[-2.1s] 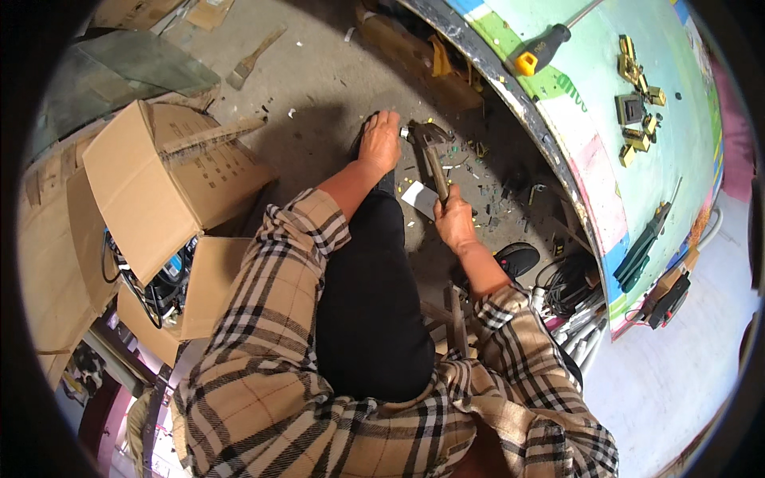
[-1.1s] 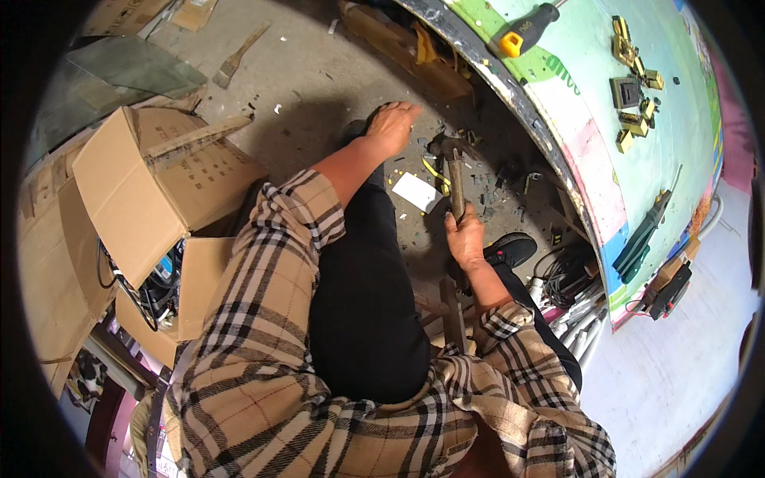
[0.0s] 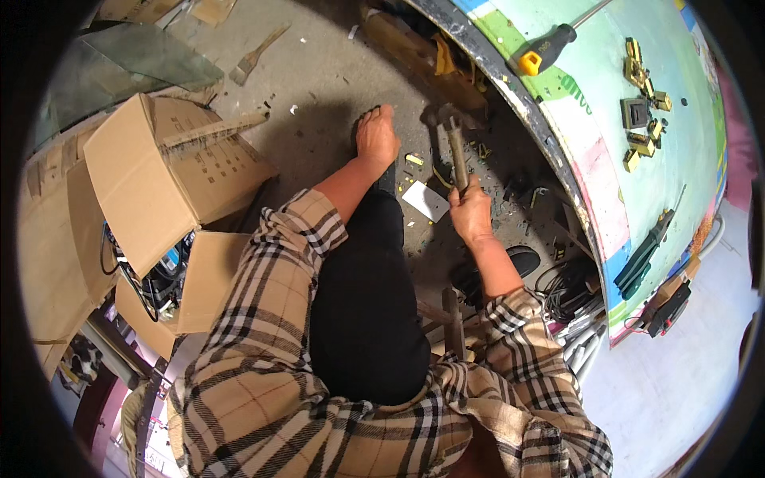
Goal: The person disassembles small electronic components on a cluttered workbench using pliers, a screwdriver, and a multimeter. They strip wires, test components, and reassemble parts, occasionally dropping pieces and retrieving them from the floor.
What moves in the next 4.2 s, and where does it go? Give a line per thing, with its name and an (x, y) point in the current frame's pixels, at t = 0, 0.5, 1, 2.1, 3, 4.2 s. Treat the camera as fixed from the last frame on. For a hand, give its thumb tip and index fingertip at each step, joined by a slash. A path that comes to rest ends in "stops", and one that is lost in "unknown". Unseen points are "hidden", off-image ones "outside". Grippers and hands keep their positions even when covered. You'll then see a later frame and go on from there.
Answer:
claw hammer with wooden handle: (459, 158) (452, 199) (453, 198) (494, 216) (507, 252) (507, 252)
small black coil wrapped in yellow tape: (414, 159) (414, 159) (414, 159) (441, 145) hidden hidden
left hand: (387, 128)/(388, 114) (400, 146)/(405, 141) (397, 143)/(404, 136) (439, 158)/(442, 142) unknown
right hand: (453, 186)/(463, 182) (450, 228)/(458, 224) (446, 225)/(456, 223) (491, 248)/(503, 243) unknown

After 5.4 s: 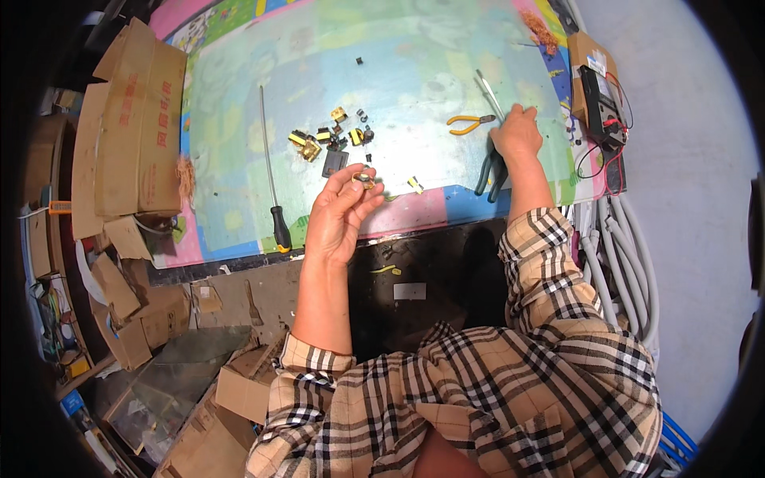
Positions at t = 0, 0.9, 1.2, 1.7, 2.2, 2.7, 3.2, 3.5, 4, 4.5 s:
small black coil wrapped in yellow tape: (363, 180) (356, 187) (342, 189) (328, 187) (332, 184) (330, 186) stops
yellow-handled wire cutters: (470, 122) (468, 133) (444, 124) (368, 183) (385, 160) (363, 180) (361, 179) (361, 182) (360, 189) (360, 195)
green-handled screwdriver: (500, 111) (514, 138) stops
left hand: (359, 181)/(362, 167) (352, 201)/(355, 169) (341, 199)/(341, 173) (328, 193)/(324, 170) (331, 184)/(331, 164) (323, 186)/(328, 166) (308, 185)/(327, 179) (309, 187)/(327, 181) (317, 189)/(329, 184) (330, 196)/(329, 178)
right hand: (493, 128)/(511, 115) (464, 144)/(472, 133) (435, 118)/(425, 121) (358, 195)/(358, 184) (374, 180)/(372, 171) (369, 188)/(373, 183) (371, 189)/(376, 181) (367, 195)/(374, 186) (370, 201)/(375, 193) (364, 208)/(371, 199)

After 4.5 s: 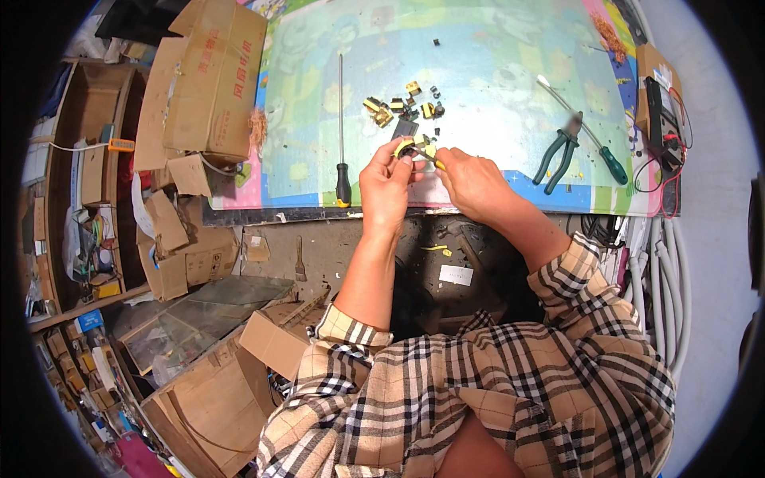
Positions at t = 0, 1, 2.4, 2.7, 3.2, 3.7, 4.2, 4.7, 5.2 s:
small black coil wrapped in yellow tape: (405, 147) (395, 154) (421, 162) (421, 163) (418, 168) (416, 175) (416, 175) (415, 160) (394, 178)
yellow-handled wire cutters: (435, 161) (431, 161) (447, 138) (449, 139) (452, 139) (454, 138) (467, 125) (494, 108) (430, 164)
left hand: (409, 156)/(409, 139) (393, 160)/(393, 147) (419, 168)/(419, 153) (422, 171)/(423, 157) (416, 173)/(415, 163) (416, 181)/(410, 172) (415, 181)/(410, 172) (415, 167)/(408, 159) (388, 172)/(382, 171)
right hand: (440, 173)/(448, 166) (437, 173)/(443, 167) (434, 158)/(439, 159) (438, 157)/(442, 163) (441, 160)/(444, 168) (440, 163)/(441, 167) (451, 146)/(446, 150) (482, 124)/(475, 128) (424, 191)/(425, 197)

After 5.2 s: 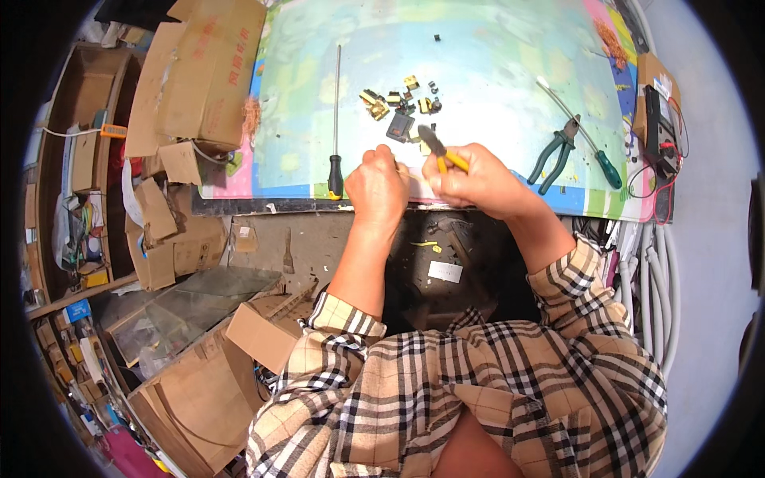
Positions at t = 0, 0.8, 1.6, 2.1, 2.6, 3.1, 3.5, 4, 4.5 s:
small black coil wrapped in yellow tape: (399, 168) (431, 139) (434, 155) (438, 151) (459, 133) (450, 151) (449, 146) (435, 168) (453, 145)
yellow-handled wire cutters: (443, 154) (467, 128) (449, 152) (454, 138) (473, 124) (460, 134) (463, 133) (445, 148) (459, 130)
strip of yellow tape: hidden (439, 155) (445, 173) (409, 166) (445, 194) (389, 163) (419, 168) (415, 181) (423, 165)
left hand: (394, 162)/(387, 161) (423, 151)/(421, 136) (428, 160)/(428, 151) (408, 151)/(417, 149) (440, 181)/(450, 181) (402, 146)/(410, 149) (423, 176)/(421, 173) (414, 172)/(411, 172) (416, 170)/(415, 171)
right hand: (436, 182)/(436, 188) (452, 147)/(450, 130) (446, 160)/(444, 145) (444, 157)/(445, 145) (463, 133)/(463, 132) (450, 150)/(448, 143) (448, 146)/(446, 139) (433, 175)/(432, 163) (454, 147)/(452, 138)

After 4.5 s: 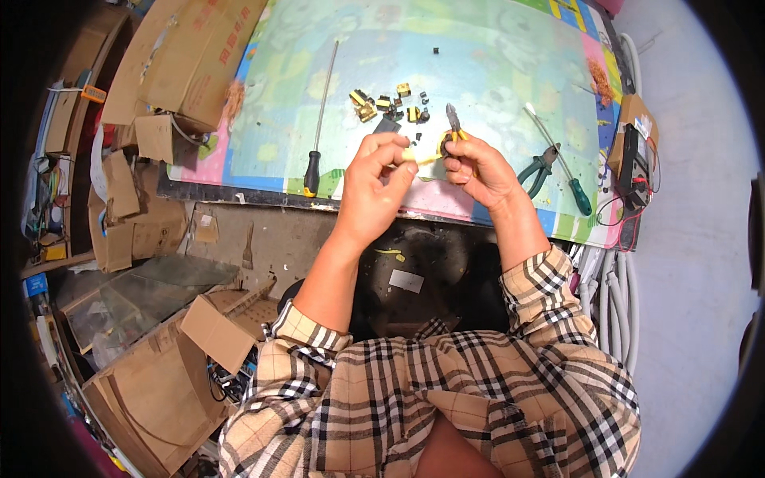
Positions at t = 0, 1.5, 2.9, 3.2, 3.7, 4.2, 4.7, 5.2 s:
small black coil wrapped in yellow tape: (448, 145) (428, 159) (435, 149) (432, 154) (430, 157) (421, 167) (448, 137) (412, 166)
yellow-handled wire cutters: (457, 130) (457, 134) (462, 132) (456, 137) (452, 136) (444, 143) (458, 130) (461, 142)
strip of yellow tape: (420, 159) (389, 176) (413, 180) hidden hidden hidden hidden hidden
left hand: (412, 163)/(410, 165) (416, 172)/(414, 176) (415, 185)/(409, 161) (409, 169)/(404, 162) (403, 167)/(404, 159) (406, 167)/(407, 166) (408, 164)/(408, 165) (381, 136)/(386, 134)
right hand: (449, 147)/(448, 138) (433, 155)/(434, 147) (436, 154)/(440, 140) (432, 160)/(435, 147) (433, 157)/(432, 148) (424, 168)/(426, 158) (452, 139)/(443, 137) (452, 151)/(459, 152)

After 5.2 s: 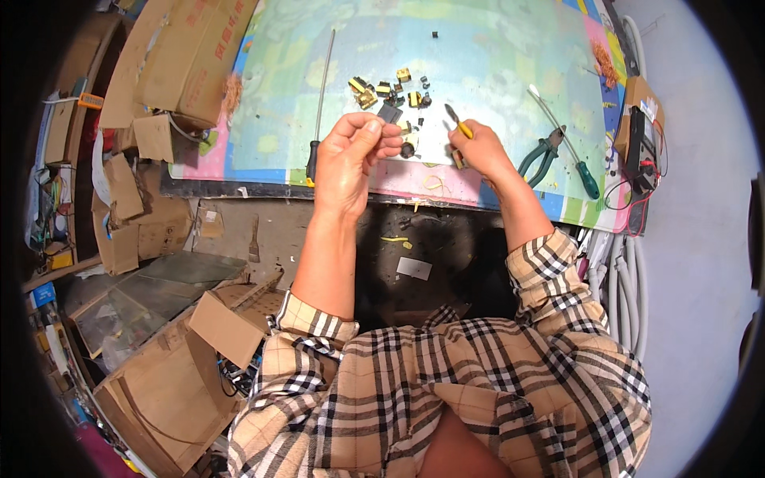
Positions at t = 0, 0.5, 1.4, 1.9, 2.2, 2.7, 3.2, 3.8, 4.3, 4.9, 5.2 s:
small black coil wrapped in yellow tape: (408, 151) (408, 151) (396, 143) (402, 140) (401, 144) (410, 137) (399, 122) (399, 115) (406, 130) stops
yellow-handled wire cutters: (461, 125) (489, 134) stops
left hand: (374, 123)/(379, 121) (356, 124)/(361, 124) (337, 143)/(341, 138) (388, 144)/(388, 136) (386, 146)/(385, 140) (395, 147)/(393, 134) (390, 128)/(390, 117) (384, 127)/(390, 120) (391, 131)/(401, 134) (386, 129)/(398, 138) (391, 133)/(402, 144)
right hand: (452, 135)/(459, 136) (446, 143)/(450, 130) (398, 147)/(400, 139) (409, 145)/(408, 136) (411, 148)/(407, 134) (416, 143)/(410, 117) (414, 137)/(422, 115) (418, 133)/(421, 118) (423, 126)/(420, 121) (417, 135)/(418, 130) (420, 131)/(421, 127)

